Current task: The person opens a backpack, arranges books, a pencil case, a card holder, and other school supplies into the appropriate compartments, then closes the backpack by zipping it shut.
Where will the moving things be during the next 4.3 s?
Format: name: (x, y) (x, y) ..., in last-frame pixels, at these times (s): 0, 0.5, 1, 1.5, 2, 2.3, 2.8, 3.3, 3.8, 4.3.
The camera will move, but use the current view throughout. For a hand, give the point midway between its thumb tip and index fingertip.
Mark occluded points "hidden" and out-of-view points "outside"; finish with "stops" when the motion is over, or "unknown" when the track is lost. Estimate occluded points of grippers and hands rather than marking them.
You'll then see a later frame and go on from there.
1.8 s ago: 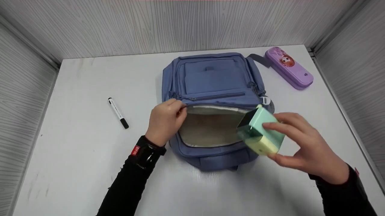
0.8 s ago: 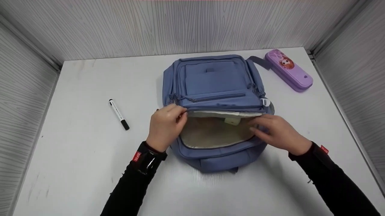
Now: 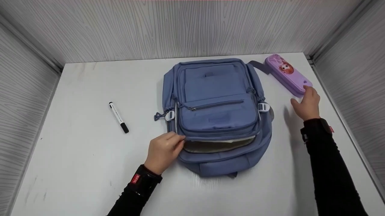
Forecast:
purple cartoon pencil case: (288, 75) (288, 74) (292, 82) (291, 83) (291, 85) (299, 76) (301, 105) (218, 140) (211, 125) (216, 127)
left hand: (182, 136) (181, 137) (182, 137) (182, 137) (182, 133) (180, 116) (178, 98) (179, 100) (179, 102) (179, 111)
right hand: (296, 90) (291, 91) (293, 99) (293, 89) (294, 92) (303, 86) (318, 116) (236, 144) (225, 129) (224, 124)

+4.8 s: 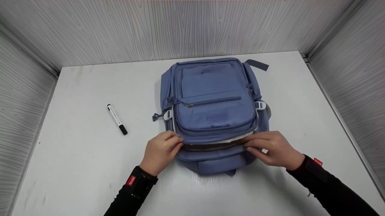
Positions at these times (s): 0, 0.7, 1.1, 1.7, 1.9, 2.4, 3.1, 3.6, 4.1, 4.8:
left hand: (180, 139) (188, 153) (190, 152) (189, 146) (189, 146) (189, 146) (189, 146) (203, 151) (243, 153) (232, 154)
right hand: (242, 142) (246, 83) (255, 89) (261, 111) (263, 120) (255, 139) (242, 149) (244, 152) (253, 135) (247, 137)

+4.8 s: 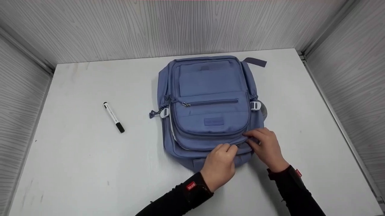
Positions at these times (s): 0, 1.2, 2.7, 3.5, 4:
left hand: (228, 151) (164, 138) (156, 126) (154, 90) (153, 95)
right hand: (243, 134) (243, 135) (215, 145) stops

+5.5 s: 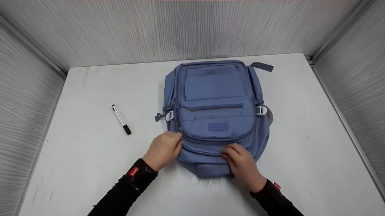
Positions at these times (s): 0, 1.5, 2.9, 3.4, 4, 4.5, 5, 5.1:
left hand: (178, 139) (195, 133) (194, 133) (182, 130) (120, 125) (124, 129) (119, 132) (120, 131)
right hand: (220, 151) (220, 151) (260, 89) (247, 99) (227, 135) stops

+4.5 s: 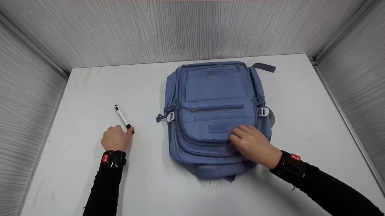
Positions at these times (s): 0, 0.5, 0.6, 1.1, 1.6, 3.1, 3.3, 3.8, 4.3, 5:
white marker with black cap: (124, 119) (126, 118) (127, 117) (156, 132) (203, 116) hidden hidden hidden hidden hidden
left hand: (125, 130) (120, 133) (121, 132) (141, 141) (187, 125) (194, 133) stops
right hand: (229, 137) (230, 135) (231, 135) (235, 114) (235, 90) (234, 135) (254, 105) (253, 97) (258, 106) (261, 135)

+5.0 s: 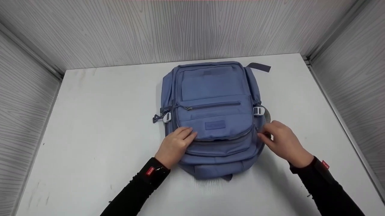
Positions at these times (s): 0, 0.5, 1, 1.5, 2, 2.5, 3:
left hand: (191, 132) (193, 132) (196, 134) (213, 154) (186, 147) (161, 125) (161, 102)
right hand: (258, 133) (225, 150) (220, 148) (229, 135) stops

